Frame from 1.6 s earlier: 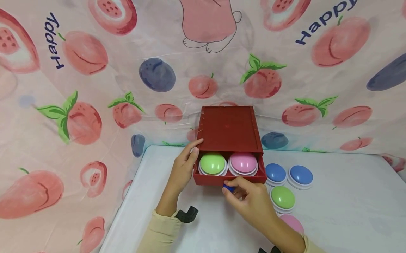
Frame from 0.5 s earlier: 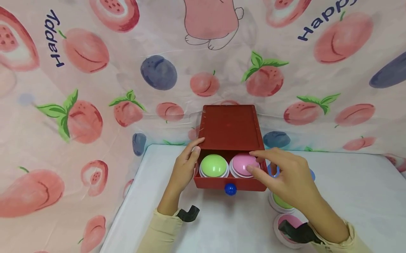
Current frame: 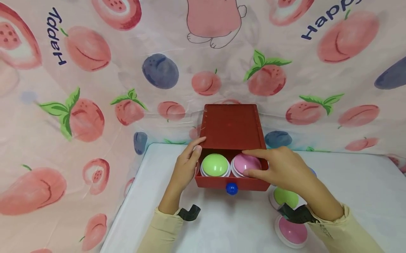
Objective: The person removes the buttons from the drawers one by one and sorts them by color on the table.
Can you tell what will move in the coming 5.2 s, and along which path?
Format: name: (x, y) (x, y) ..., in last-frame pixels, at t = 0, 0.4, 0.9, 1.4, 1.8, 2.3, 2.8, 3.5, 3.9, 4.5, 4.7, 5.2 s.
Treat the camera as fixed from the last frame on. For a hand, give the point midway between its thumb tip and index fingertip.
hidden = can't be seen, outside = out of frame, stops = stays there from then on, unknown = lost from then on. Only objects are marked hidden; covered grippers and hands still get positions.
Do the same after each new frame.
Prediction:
pink push button with white base: (246, 165) (247, 165) (247, 168) (247, 167) (248, 166) (248, 166) (254, 161) (298, 170) (316, 182) (329, 207) (329, 216) (327, 227)
right hand: (244, 164) (245, 166) (246, 169) (246, 168) (247, 166) (246, 166) (252, 161) (296, 170) (315, 182) (328, 204) (328, 213) (326, 227)

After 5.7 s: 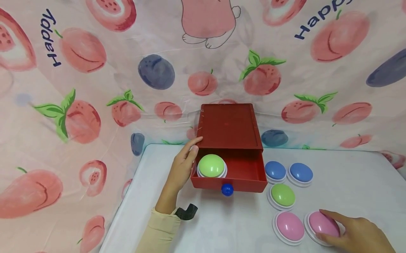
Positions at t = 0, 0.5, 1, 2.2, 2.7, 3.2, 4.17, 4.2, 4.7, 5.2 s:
green push button with white base: (212, 167) (212, 167) (212, 167) (212, 167) (212, 167) (211, 167) (217, 166) (218, 166) (230, 163) (243, 161)
right hand: (321, 226) (321, 228) (320, 226) (245, 163) (219, 163) (209, 165) (216, 167) (216, 167) (228, 164) (242, 160)

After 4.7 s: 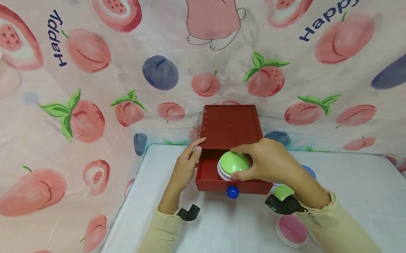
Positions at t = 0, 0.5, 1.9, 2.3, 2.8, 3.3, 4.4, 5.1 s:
green push button with white base: (233, 164) (247, 162) (316, 178) (319, 191) (318, 198) (315, 198) stops
right hand: (232, 165) (246, 161) (316, 178) (321, 189) (319, 195) (317, 197) (317, 199) (315, 200)

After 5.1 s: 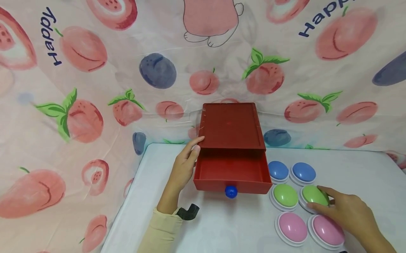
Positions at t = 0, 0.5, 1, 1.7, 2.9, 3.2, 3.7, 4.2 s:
red drawer with blue knob: (232, 176) (232, 176) (232, 176) (232, 176) (233, 175) (232, 170) (231, 162) (231, 162)
right hand: (315, 198) (314, 198) (316, 193) (283, 179) (252, 183) (250, 175) (249, 161) (245, 161)

